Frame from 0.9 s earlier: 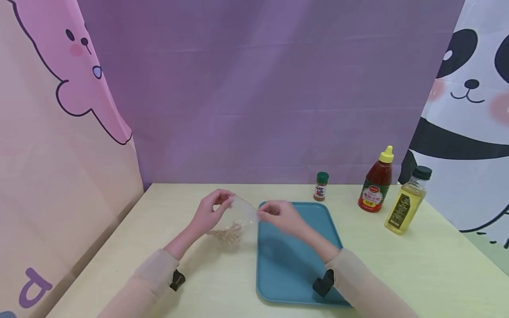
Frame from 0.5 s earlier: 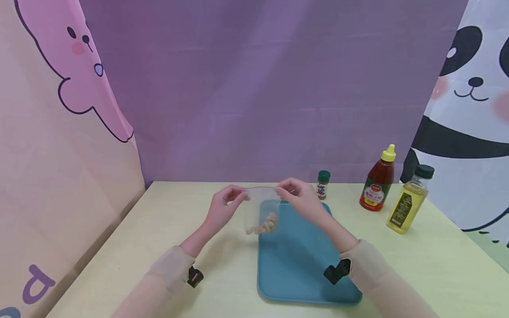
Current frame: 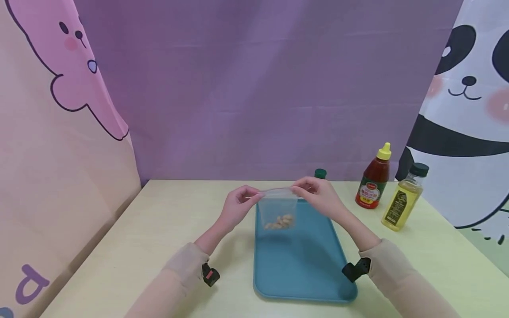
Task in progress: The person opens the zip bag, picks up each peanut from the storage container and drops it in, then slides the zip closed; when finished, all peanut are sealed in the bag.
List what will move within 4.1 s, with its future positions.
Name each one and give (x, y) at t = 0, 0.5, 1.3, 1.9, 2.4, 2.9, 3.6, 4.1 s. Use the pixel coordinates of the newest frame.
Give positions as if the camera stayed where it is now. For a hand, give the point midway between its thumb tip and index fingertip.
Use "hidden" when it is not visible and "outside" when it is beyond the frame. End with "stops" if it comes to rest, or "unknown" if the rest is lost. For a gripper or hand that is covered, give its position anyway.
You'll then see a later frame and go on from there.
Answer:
clear zip bag with peanuts: (278, 210) (274, 211) (276, 217) (270, 216) (269, 214) (270, 217) (239, 211) (232, 235)
left hand: (272, 194) (275, 194) (277, 196) (273, 195) (266, 194) (266, 194) (237, 192) (229, 209)
right hand: (300, 188) (292, 189) (281, 195) (283, 198) (293, 199) (297, 200) (267, 196) (256, 209)

